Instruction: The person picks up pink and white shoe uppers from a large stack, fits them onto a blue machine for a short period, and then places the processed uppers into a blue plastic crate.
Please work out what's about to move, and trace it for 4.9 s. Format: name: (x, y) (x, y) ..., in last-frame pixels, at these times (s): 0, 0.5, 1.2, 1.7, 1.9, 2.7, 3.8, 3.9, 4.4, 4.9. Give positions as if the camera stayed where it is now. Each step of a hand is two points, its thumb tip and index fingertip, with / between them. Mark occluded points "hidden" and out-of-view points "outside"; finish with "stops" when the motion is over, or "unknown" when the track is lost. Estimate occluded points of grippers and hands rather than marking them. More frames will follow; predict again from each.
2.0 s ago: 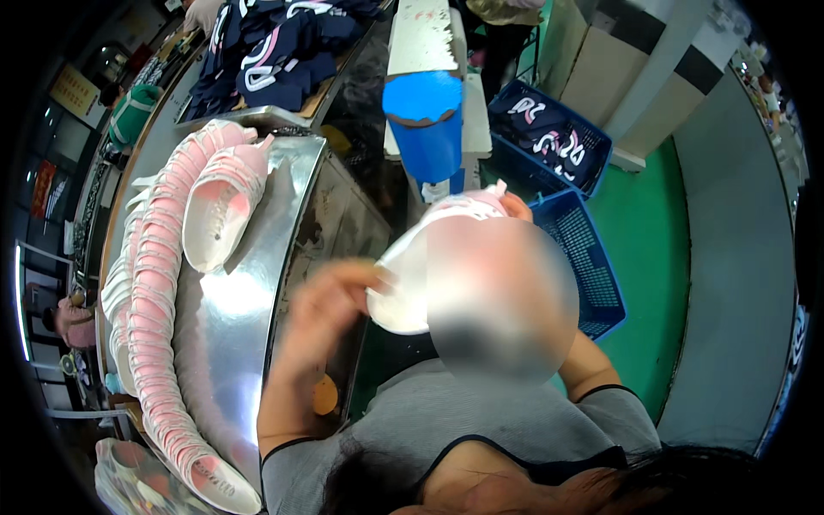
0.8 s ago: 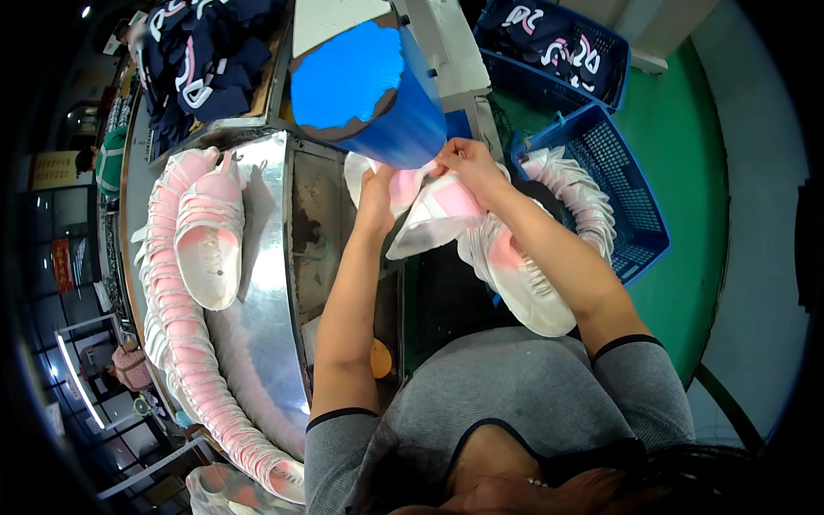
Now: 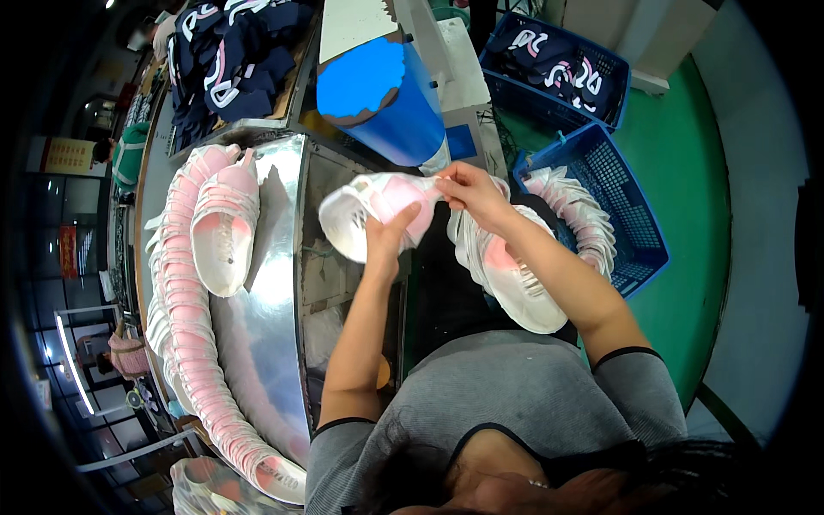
pair of pink and white shoe uppers: (380, 212) (415, 208) (216, 293) (219, 260) stops
pair of pink and white shoe uppers: (521, 277) (521, 277) (538, 249) (447, 252) (395, 266) (397, 224) (417, 247) (403, 250) (394, 208) (429, 223)
left hand: (417, 205)/(408, 188) (401, 170)/(414, 163) (223, 247)/(220, 243) (329, 274)/(346, 260) (421, 237)/(426, 219) (401, 198)/(408, 194) (437, 250)/(425, 228) (440, 245)/(424, 224) (407, 193)/(399, 177) (396, 170)/(407, 163)
right hand: (439, 181)/(439, 181) (451, 142)/(452, 151) (552, 199)/(560, 163) (468, 218)/(498, 179) (451, 234)/(475, 181) (421, 199)/(430, 193) (484, 178)/(475, 184) (468, 188)/(459, 190) (438, 184)/(440, 186) (441, 147)/(443, 155)

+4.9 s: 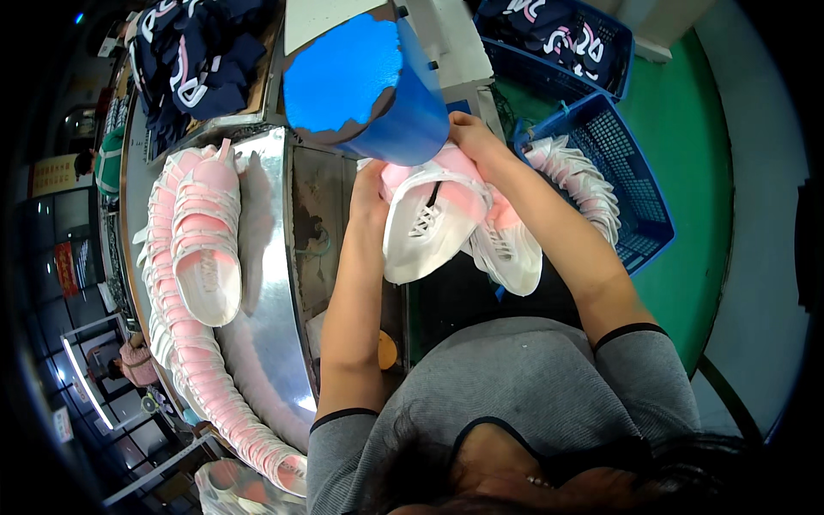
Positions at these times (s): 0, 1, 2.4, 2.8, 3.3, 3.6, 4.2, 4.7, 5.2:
pair of pink and white shoe uppers: (427, 216) (358, 202) (214, 314) hidden hidden hidden (216, 320) stops
pair of pink and white shoe uppers: hidden (504, 244) (512, 247) (523, 224) (474, 237) (434, 256) (424, 232) (453, 217) (405, 260)
left hand: (386, 158)/(397, 148) (395, 164)/(380, 148) (243, 230)/(236, 225) (430, 226)/(426, 216) (455, 198)/(446, 204) (414, 195)/(410, 212) (413, 192)/(417, 186) (404, 149)/(418, 139) (428, 239)/(421, 220)
right hand: (434, 127)/(437, 137) (438, 144)/(442, 147) (508, 199)/(506, 178) (522, 160)/(550, 134) (454, 185)/(455, 169) (417, 218)/(427, 190) (444, 178)/(445, 176) (444, 137)/(440, 132) (451, 181)/(449, 183)

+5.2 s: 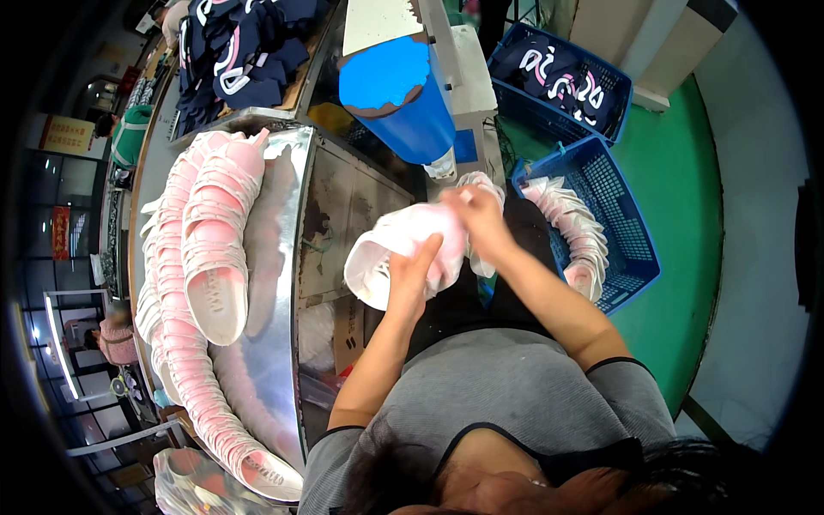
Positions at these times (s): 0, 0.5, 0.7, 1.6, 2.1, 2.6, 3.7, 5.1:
pair of pink and white shoe uppers: (406, 251) (378, 188) (410, 202) (214, 354) (225, 318) stops
pair of pink and white shoe uppers: hidden hidden hidden hidden hidden (470, 228) (476, 280) (403, 230)
short stack of pink and white shoe uppers: (482, 225) (482, 225) (482, 225) (478, 227) (480, 231) (462, 221) (475, 266) hidden
left hand: (428, 235)/(423, 221) (414, 176)/(415, 166) (410, 170)/(420, 165) (215, 307)/(219, 307) (290, 299)/(264, 294) (465, 232)/(446, 198) (484, 278)/(476, 258) (416, 201)/(421, 199)
right hand: (453, 191)/(451, 194) (448, 160)/(448, 164) (445, 147)/(444, 152) (487, 191)/(479, 178) (491, 203)/(480, 177) (482, 191)/(487, 192) (499, 214)/(495, 206) (440, 188)/(440, 191)

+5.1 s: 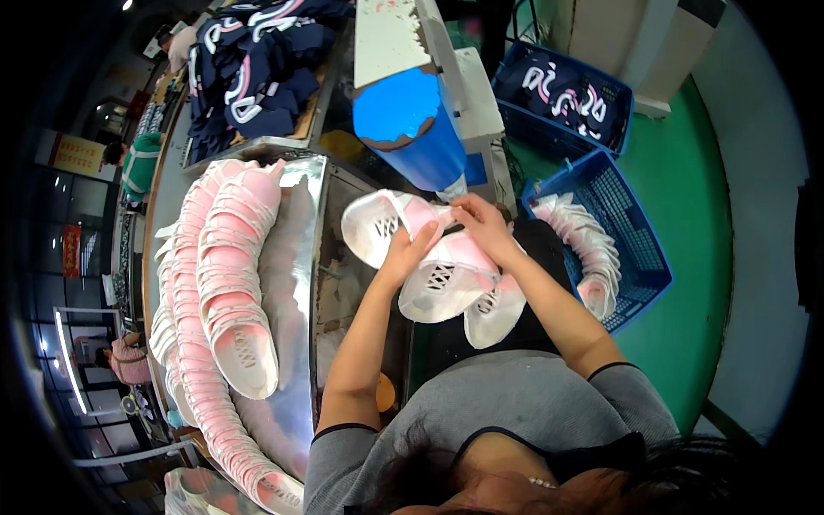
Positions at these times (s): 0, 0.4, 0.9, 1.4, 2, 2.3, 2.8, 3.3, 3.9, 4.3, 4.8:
pair of pink and white shoe uppers: (418, 255) (441, 249) (425, 261) (385, 211) (382, 262) (272, 396) (232, 353) stops
pair of pink and white shoe uppers: (496, 309) (496, 309) (496, 309) (496, 309) (496, 309) (487, 293) (452, 313) (473, 286) (452, 236) (462, 229) (404, 249)
left hand: (430, 227)/(434, 224) (424, 198)/(436, 197) (391, 252)/(397, 242) (425, 207)/(424, 199) (369, 240)/(381, 228) (281, 374)/(276, 365) (233, 314)/(227, 309) (444, 263)/(451, 254) (428, 207)/(430, 200) (407, 181)/(425, 179) (430, 240)/(423, 226)
right hand: (453, 213)/(453, 215) (453, 190)/(456, 193) (500, 193)/(496, 190) (453, 192)/(457, 194) (480, 215)/(475, 196) (490, 248)/(487, 223) (491, 248)/(506, 216) (467, 256)/(478, 226) (455, 206)/(455, 210) (462, 176)/(465, 187) (447, 226)/(443, 218)

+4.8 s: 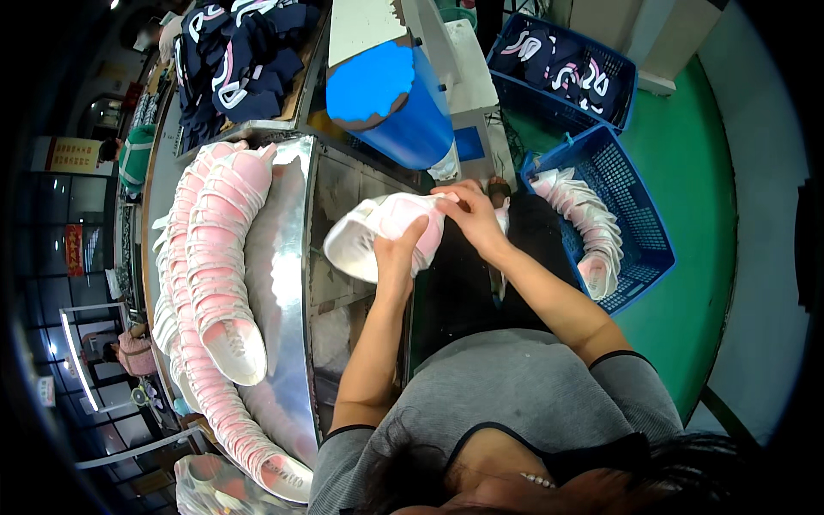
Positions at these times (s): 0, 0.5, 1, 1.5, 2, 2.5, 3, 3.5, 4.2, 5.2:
pair of pink and white shoe uppers: (386, 234) (413, 190) (313, 308) (231, 372) (250, 367) (254, 366) hidden hidden hidden hidden
single pink and white shoe upper: (500, 264) (500, 264) (508, 260) (508, 238) (511, 244) (511, 244) (511, 244) (511, 244) (511, 224) (595, 279)
left hand: (421, 220)/(414, 205) (400, 160)/(413, 159) (317, 319)/(311, 302) (221, 321)/(223, 318) (288, 341)/(268, 341) (503, 291)/(508, 277) (499, 279)/(497, 274) (504, 286)/(502, 284) (538, 250)/(538, 248) (570, 208)/(569, 189)
right hand: (439, 205)/(435, 196) (451, 152)/(453, 160) (487, 218)/(495, 204) (503, 262)/(500, 254) (534, 202)/(531, 196) (618, 254)/(615, 248) (588, 299)/(587, 295) (594, 291)/(613, 277) (588, 260)/(596, 254) (605, 276)/(614, 266)

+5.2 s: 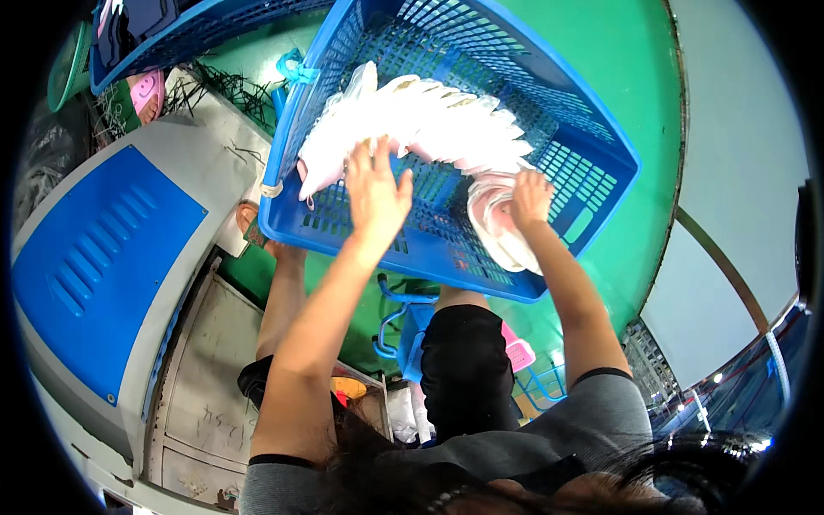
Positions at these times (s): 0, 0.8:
single pink and white shoe upper: (505, 229) (526, 236)
left hand: (401, 172)/(379, 139) (373, 143)/(342, 101)

